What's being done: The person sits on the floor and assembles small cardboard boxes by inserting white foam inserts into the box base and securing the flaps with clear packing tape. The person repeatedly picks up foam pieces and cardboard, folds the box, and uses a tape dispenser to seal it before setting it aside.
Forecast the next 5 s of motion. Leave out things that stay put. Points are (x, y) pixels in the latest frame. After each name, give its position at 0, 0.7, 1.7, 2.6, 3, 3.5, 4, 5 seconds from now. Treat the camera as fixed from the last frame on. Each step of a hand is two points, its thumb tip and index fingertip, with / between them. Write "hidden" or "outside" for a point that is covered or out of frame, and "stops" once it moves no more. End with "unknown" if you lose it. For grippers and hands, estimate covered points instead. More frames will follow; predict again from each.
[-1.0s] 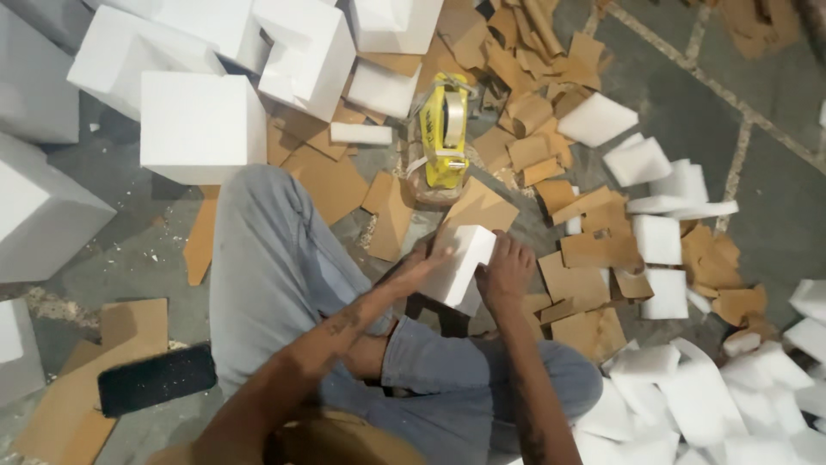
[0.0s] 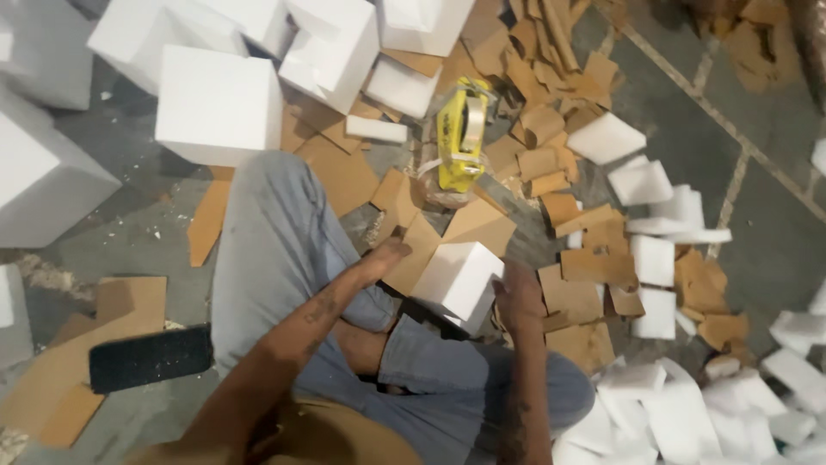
white foam corner block: (460, 282) (464, 268) (466, 277) (455, 264) (472, 282) (450, 297) (449, 349) (451, 403)
folded brown cardboard sheet: (452, 232) (451, 228) (477, 229) (477, 226) (477, 226) (485, 239) (477, 314) (477, 395)
left hand: (408, 249)/(414, 252) (415, 246)/(419, 253) (459, 278)/(439, 246) (464, 278)/(440, 234) (462, 280)/(445, 241) (429, 285)/(423, 251) (421, 338)/(433, 285) (412, 395)/(456, 331)
right hand: (492, 278)/(502, 255) (491, 288)/(519, 242) (487, 276)/(492, 242) (465, 262)/(481, 232) (531, 274)/(531, 275) (553, 280)/(510, 260) (509, 305)/(485, 281) (476, 314)/(448, 303)

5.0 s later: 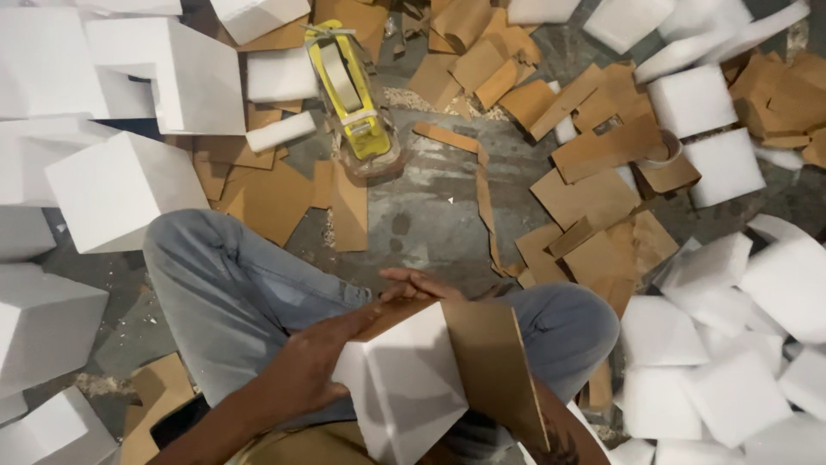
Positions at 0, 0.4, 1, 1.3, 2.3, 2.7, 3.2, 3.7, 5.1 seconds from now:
white foam corner block: (403, 381) (403, 392) (413, 390) (419, 380) (376, 371) (357, 357) (360, 242) (380, 234) (383, 237)
folded brown cardboard sheet: (478, 349) (471, 356) (432, 347) (439, 342) (431, 335) (423, 309) (377, 188) (400, 195) (380, 176)
left hand: (346, 391)/(369, 312) (346, 398)/(363, 327) (381, 383)/(388, 323) (392, 384)/(395, 306) (387, 348)/(396, 321) (376, 332)/(386, 311) (366, 192)/(362, 182) (367, 197)/(362, 190) (377, 189)/(370, 179)
right hand: (418, 277)/(386, 278) (413, 278)/(379, 273) (422, 259)/(400, 262) (417, 258)/(397, 281) (408, 342)/(414, 309) (386, 372)/(416, 307) (377, 229)/(369, 186) (431, 155)/(439, 145) (412, 185)/(421, 175)

